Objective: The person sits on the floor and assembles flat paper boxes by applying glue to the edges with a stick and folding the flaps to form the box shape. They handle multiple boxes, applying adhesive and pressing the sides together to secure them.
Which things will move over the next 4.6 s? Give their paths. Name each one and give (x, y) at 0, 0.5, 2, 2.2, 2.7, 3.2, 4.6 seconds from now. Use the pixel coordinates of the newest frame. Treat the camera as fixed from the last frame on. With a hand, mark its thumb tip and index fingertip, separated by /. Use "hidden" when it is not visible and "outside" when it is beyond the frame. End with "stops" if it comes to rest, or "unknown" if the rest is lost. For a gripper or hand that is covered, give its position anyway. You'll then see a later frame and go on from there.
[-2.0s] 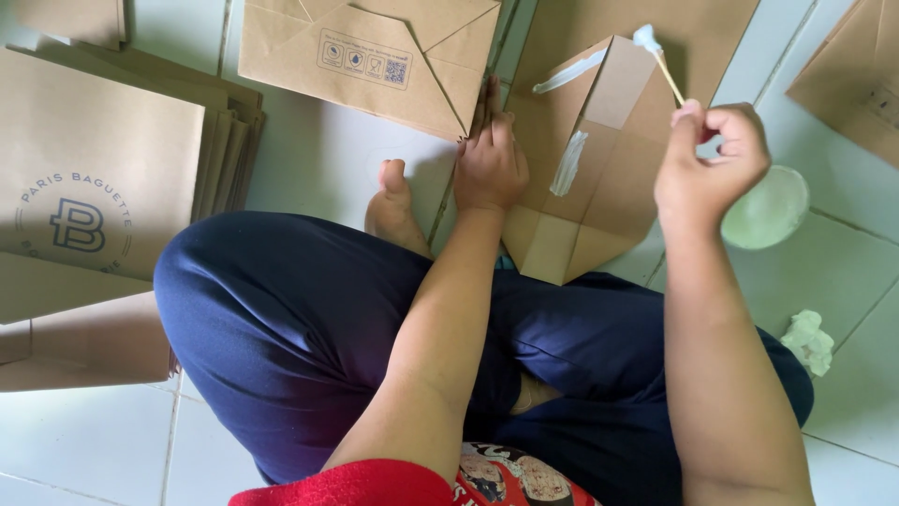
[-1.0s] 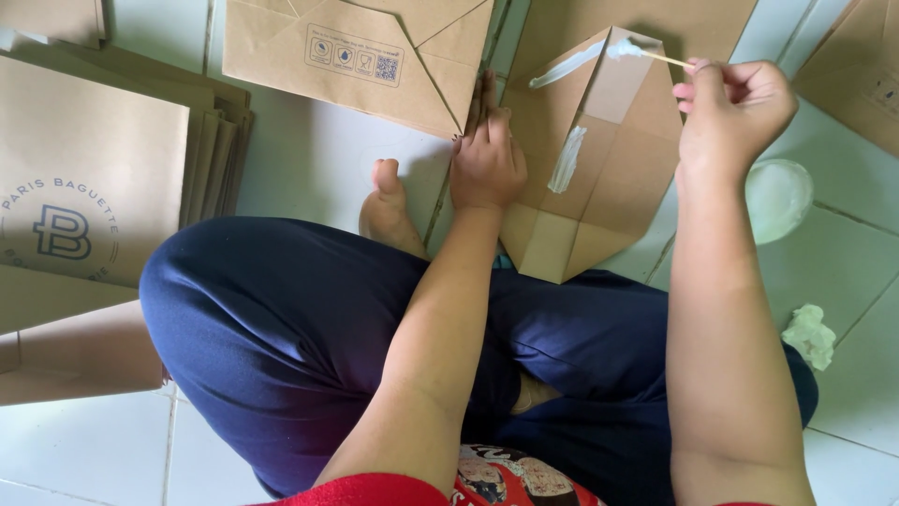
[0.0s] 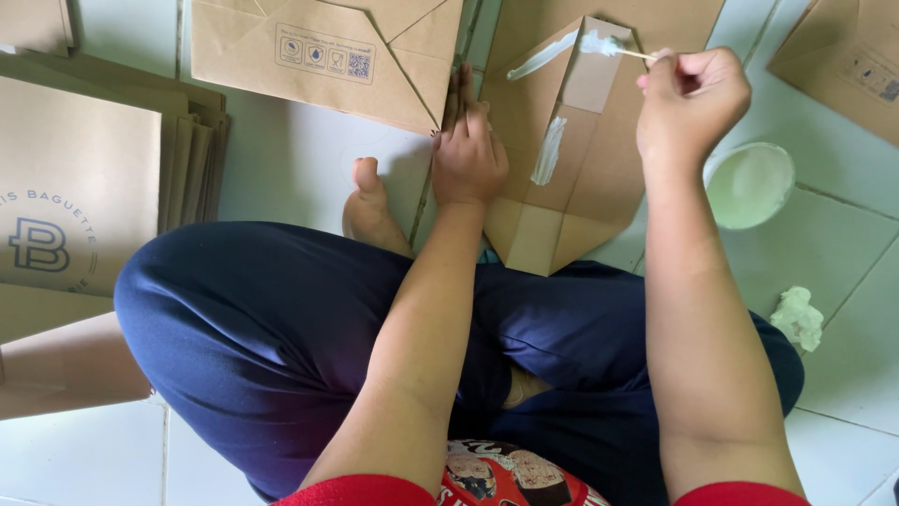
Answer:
wooden glue stick: (632, 52) (637, 54) (671, 89) (680, 104) (687, 110) (664, 65) (810, 199)
left hand: (485, 131)/(478, 87) (486, 132)/(480, 92) (489, 130)/(484, 90) (490, 134)/(493, 105) (490, 135)/(488, 92) (487, 138)/(489, 102) (532, 126)/(563, 82)
right hand: (670, 57)/(667, 72) (681, 60)/(679, 73) (703, 83)/(704, 101) (714, 98)/(715, 114) (714, 100)/(720, 116) (693, 62)/(693, 86) (844, 209)/(835, 214)

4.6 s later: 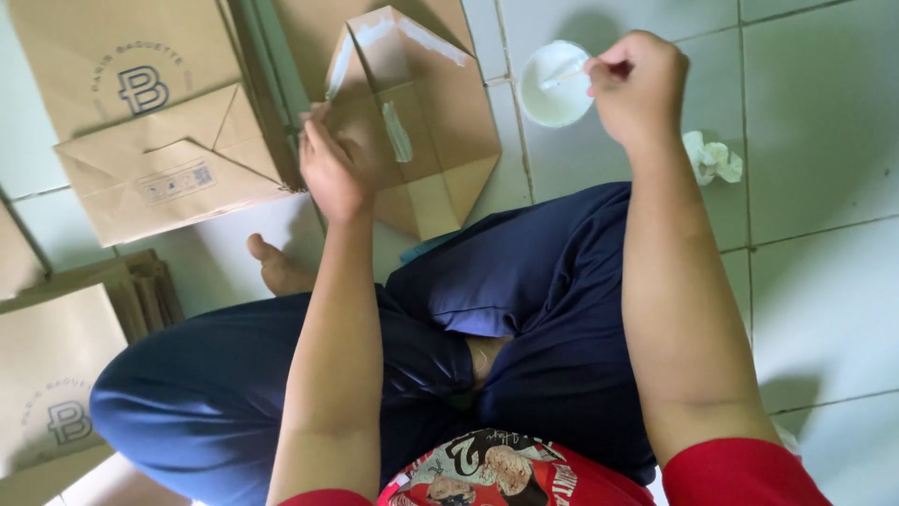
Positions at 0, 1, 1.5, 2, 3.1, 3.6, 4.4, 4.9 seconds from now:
wooden glue stick: (570, 74) (435, 169) (397, 175) (390, 174) (423, 178) (388, 172) (363, 165) (384, 176)
brown paper bag with bottom flaps: (398, 93) (398, 93) (398, 93) (398, 93) (427, 88) (412, 96) (438, 85) (434, 93)
left hand: (332, 149)/(328, 108) (447, 239)/(437, 227) (450, 219)/(431, 206) (440, 220)/(436, 201) (453, 223)/(448, 197) (439, 224)/(451, 194) (471, 215)/(434, 198) (472, 215)/(436, 196)
right hand: (601, 66)/(593, 74) (472, 143)/(479, 145) (412, 159)/(416, 163) (404, 161)/(409, 167) (432, 160)/(437, 167) (398, 156)/(410, 168) (374, 148)/(376, 159) (397, 159)/(402, 174)

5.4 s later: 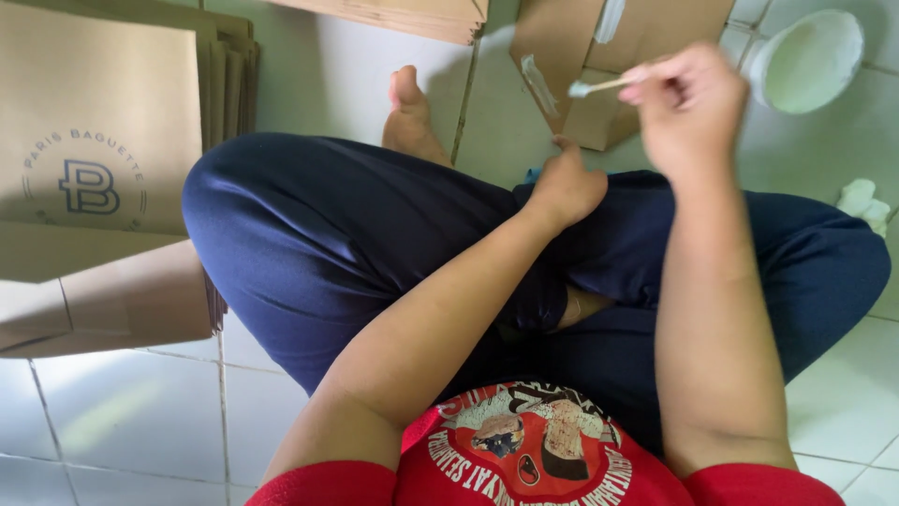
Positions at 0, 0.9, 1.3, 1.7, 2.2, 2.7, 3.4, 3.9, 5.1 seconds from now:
wooden glue stick: (610, 84) (839, 86) (844, 87) (817, 88) (791, 87) (635, 121) (606, 126) (612, 128) (613, 132)
brown paper bag with bottom flaps: (628, 28) outside outside outside (618, 12) (624, 41) (614, 49) stops
left hand: (594, 175)/(553, 133) (552, 155)/(554, 146) (549, 154)/(554, 155) (558, 153)/(563, 150) (531, 128)/(551, 141) (538, 125)/(568, 134) (563, 151)/(565, 131) stops
right hand: (643, 70)/(647, 78) (873, 80)/(871, 87) outside (879, 75)/(874, 90) (855, 75)/(869, 94) (679, 97)/(682, 106) (639, 110)/(637, 121) stops

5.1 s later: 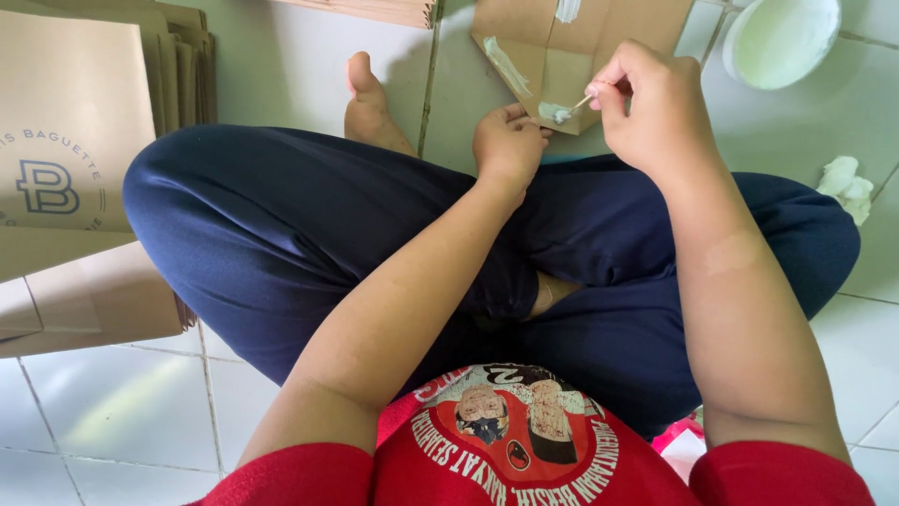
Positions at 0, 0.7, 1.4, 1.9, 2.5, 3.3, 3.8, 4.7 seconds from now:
wooden glue stick: (580, 103) outside outside outside (734, 64) (728, 59) (711, 66) (695, 70)
brown paper bag with bottom flaps: (583, 22) outside outside outside outside outside outside outside
left hand: (530, 124)/(537, 111) (529, 120)/(521, 103) (540, 125)/(539, 112) (548, 123)/(539, 111) (537, 119)/(516, 107) (532, 119)/(507, 107) stops
right hand: (600, 81)/(608, 96) outside outside outside (725, 38)/(734, 51) (710, 48)/(721, 63) (684, 60)/(694, 72) (664, 61)/(679, 75)

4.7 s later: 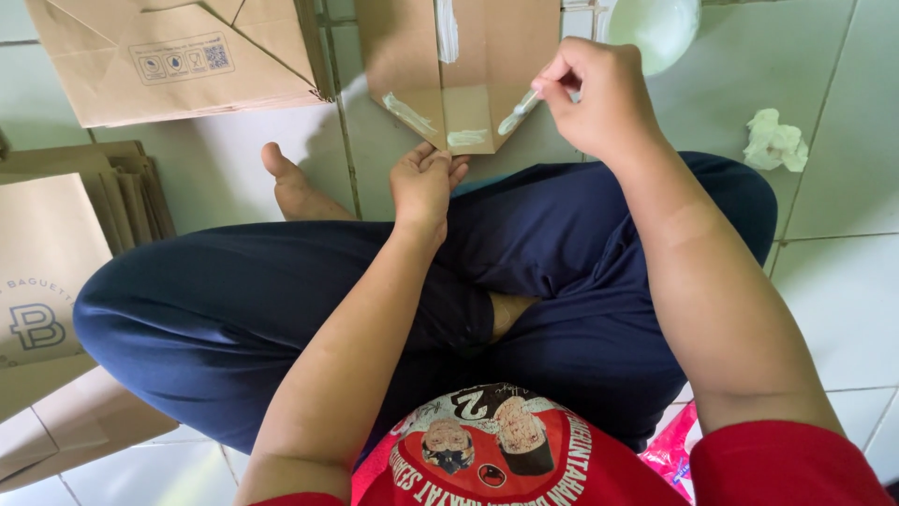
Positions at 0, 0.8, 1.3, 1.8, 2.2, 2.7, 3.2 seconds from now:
wooden glue stick: (535, 96) (560, 65) (753, 7) outside stops
brown paper bag with bottom flaps: (461, 35) (460, 27) outside outside outside (476, 8) (479, 11)
left hand: (445, 153)/(429, 143) (443, 153)/(435, 141) (449, 154)/(447, 140) (391, 125)/(379, 117) (419, 31)/outside (420, 46)/outside (410, 48)/outside
right hand: (539, 79)/(553, 89) (584, 42)/(581, 51) outside/(768, 0) outside (522, 21)/outside (510, 34)/outside (512, 76)/(533, 7)

